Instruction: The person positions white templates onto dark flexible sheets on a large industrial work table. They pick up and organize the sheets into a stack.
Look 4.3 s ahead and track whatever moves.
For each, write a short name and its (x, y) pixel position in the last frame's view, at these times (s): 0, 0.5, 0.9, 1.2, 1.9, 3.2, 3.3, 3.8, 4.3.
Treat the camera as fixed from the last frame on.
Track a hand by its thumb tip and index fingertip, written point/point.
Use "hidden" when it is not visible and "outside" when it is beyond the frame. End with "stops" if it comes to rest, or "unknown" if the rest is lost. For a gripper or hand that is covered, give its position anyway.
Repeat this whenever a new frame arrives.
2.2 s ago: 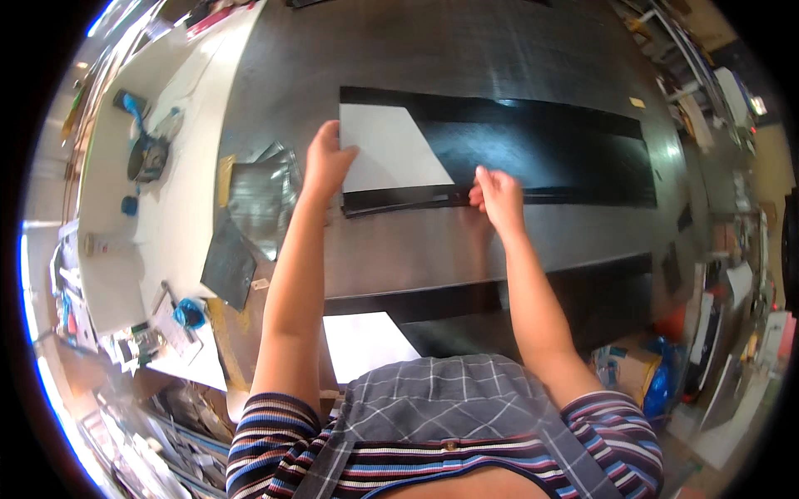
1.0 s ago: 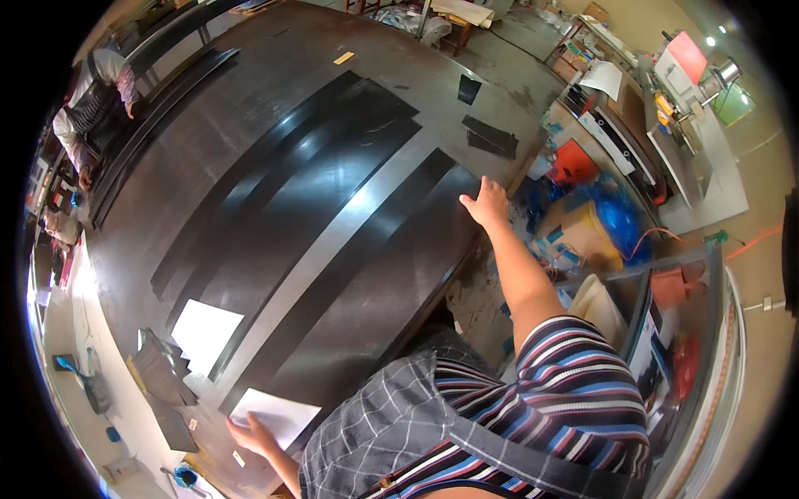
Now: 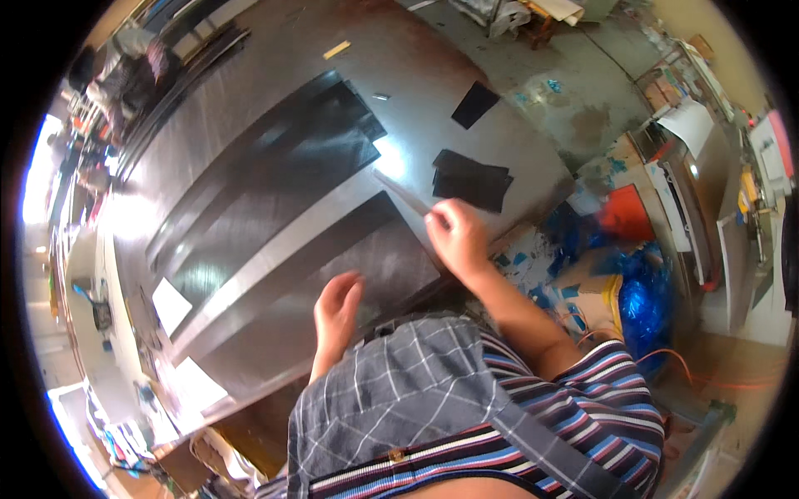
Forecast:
small white trapezoid template: (404, 195) (397, 252) (406, 243) stops
small white trapezoid template: hidden hidden hidden hidden hidden (332, 175) (324, 167) (312, 183) (324, 171)
long dark flexible sheet: (260, 205) (260, 205) (260, 205) (260, 205) (260, 205) (260, 205) (260, 205) (261, 215) (266, 223)
left hand: (355, 290)/(350, 274) (388, 264)/(387, 271) (397, 253)/(394, 265) (396, 254)/(393, 266) (398, 255)/(393, 267) (340, 191)/(346, 186) (330, 188)/(332, 185) (313, 196)/(308, 198) (324, 187)/(323, 190)
right hand: (434, 215)/(439, 212) (434, 254)/(438, 248) (446, 238)/(447, 239) (439, 243)/(443, 243) (423, 251)/(434, 244) (371, 175)/(373, 167) (379, 147)/(382, 150) (379, 157)/(386, 163) (399, 163)/(407, 170)

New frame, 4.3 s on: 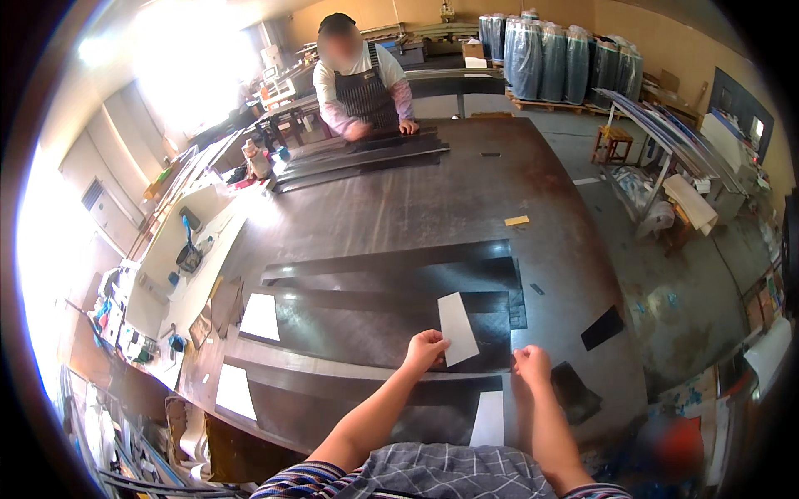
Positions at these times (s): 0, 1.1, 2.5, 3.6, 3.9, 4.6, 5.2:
small white trapezoid template: (457, 328) (478, 327) (495, 332) (498, 330) (498, 326) (499, 368) (491, 418)
large white trapezoid template: (260, 317) (260, 317) (260, 317) (260, 317) (260, 317) (252, 309) (237, 384)
long dark flexible sheet: (377, 329) (377, 329) (377, 329) (377, 329) (375, 328) (378, 314) (373, 391)
left hand: (450, 341)/(447, 343) (468, 330)/(463, 334) (485, 336)/(476, 333) (480, 357)/(481, 341) (420, 363)/(408, 342) (344, 364)/(346, 359) (345, 447)/(345, 434)
right hand: (517, 351)/(520, 360) (522, 344)/(523, 355) (507, 352)/(522, 355) (517, 345)/(525, 347) (518, 327)/(519, 327) (517, 364)/(517, 365) (509, 419)/(512, 421)

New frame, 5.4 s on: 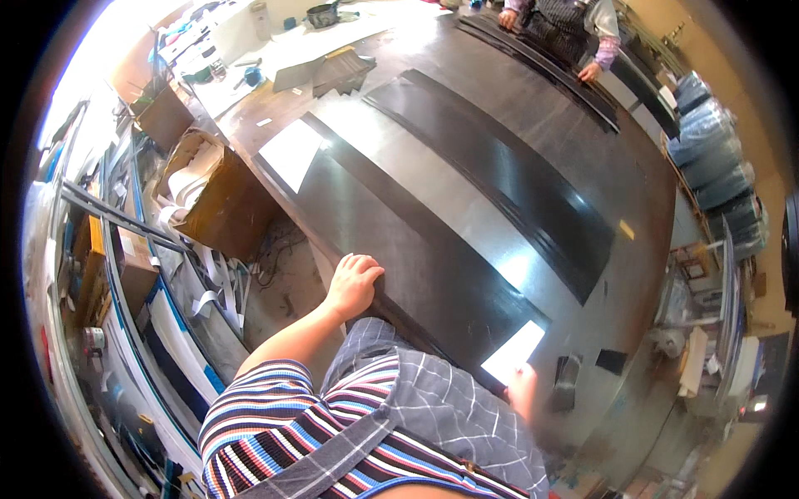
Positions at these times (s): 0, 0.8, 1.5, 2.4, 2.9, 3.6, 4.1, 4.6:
small white trapezoid template: (513, 353) (533, 351) (529, 349) (522, 357) stops
small white trapezoid template: hidden (574, 379) (574, 379) (572, 374) (581, 354) (509, 257) (498, 262) (502, 266)
large white trapezoid template: (291, 152) (305, 142) (302, 139) (293, 138) stops
long dark flexible sheet: (399, 249) (422, 254) (425, 254) (440, 293) stops
left hand: (373, 281)/(386, 271) (366, 264)/(377, 255) (367, 264)/(371, 254) (380, 252)/(385, 246) (476, 304)/(483, 297) (492, 260)/(491, 262) (480, 261)/(478, 263) (480, 264)/(479, 266)
right hand: (512, 367)/(512, 373) (504, 361)/(510, 370) (505, 366)/(507, 368) (560, 388)/(571, 395) (570, 370)/(569, 375) (594, 307)/(604, 311) (623, 286)/(615, 281) (619, 256)/(615, 258)

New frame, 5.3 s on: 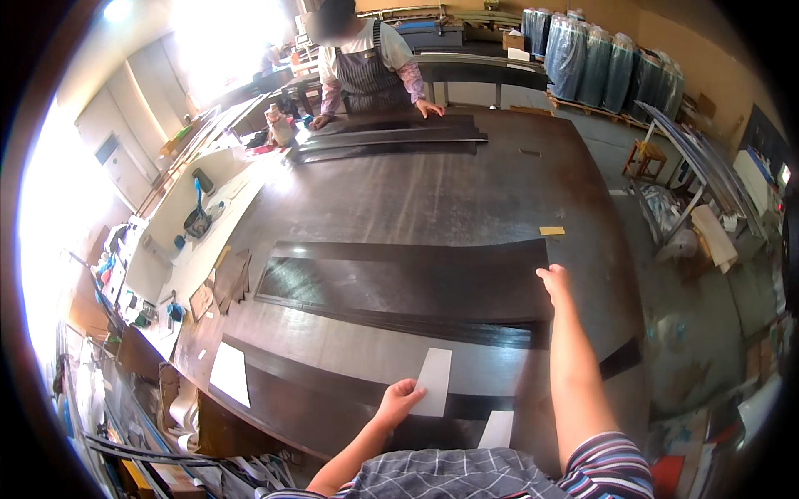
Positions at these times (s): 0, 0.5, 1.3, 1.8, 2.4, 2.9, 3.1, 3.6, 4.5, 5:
small white trapezoid template: (432, 382) (425, 371) (462, 346) (523, 348) (525, 351) (525, 351) (524, 351) (525, 353) (522, 352) (531, 379)
long dark flexible sheet: (406, 281) (417, 284) (412, 330) (422, 332) (422, 332) (422, 332) (422, 332) (422, 332) (388, 338) (375, 353)
left hand: (425, 389)/(426, 389) (419, 385)/(421, 381) (451, 356)/(448, 353) (512, 349)/(506, 352) (513, 351)/(505, 355) (511, 352)/(505, 356) (511, 352)/(504, 356) (516, 354)/(528, 330) (444, 371)/(433, 349) (381, 369)/(387, 359)
right hand: (541, 272)/(545, 271) (563, 284)/(560, 282) (533, 343)/(547, 334) (564, 341)/(562, 352) (561, 345)/(559, 354) (547, 351)/(557, 355) (534, 357)/(554, 354) (534, 359)/(554, 356) (539, 352)/(539, 351) (541, 370)/(541, 370)

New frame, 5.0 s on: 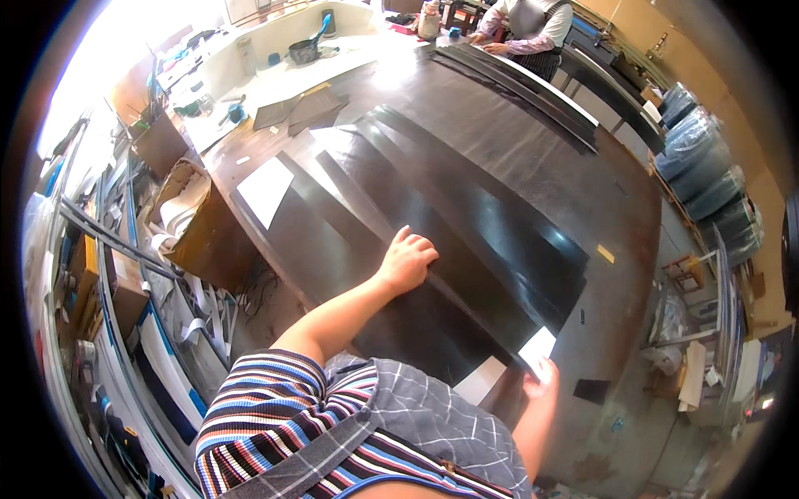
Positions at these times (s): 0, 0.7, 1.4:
small white trapezoid template: (537, 351) (480, 384) (472, 375)
long dark flexible sheet: (431, 243) (372, 279) (397, 292)
left hand: (422, 262)/(434, 256) (346, 320)/(360, 309) (331, 308)/(350, 296)
right hand: (541, 352)/(539, 352) (483, 395)/(481, 397) (471, 387)/(479, 394)

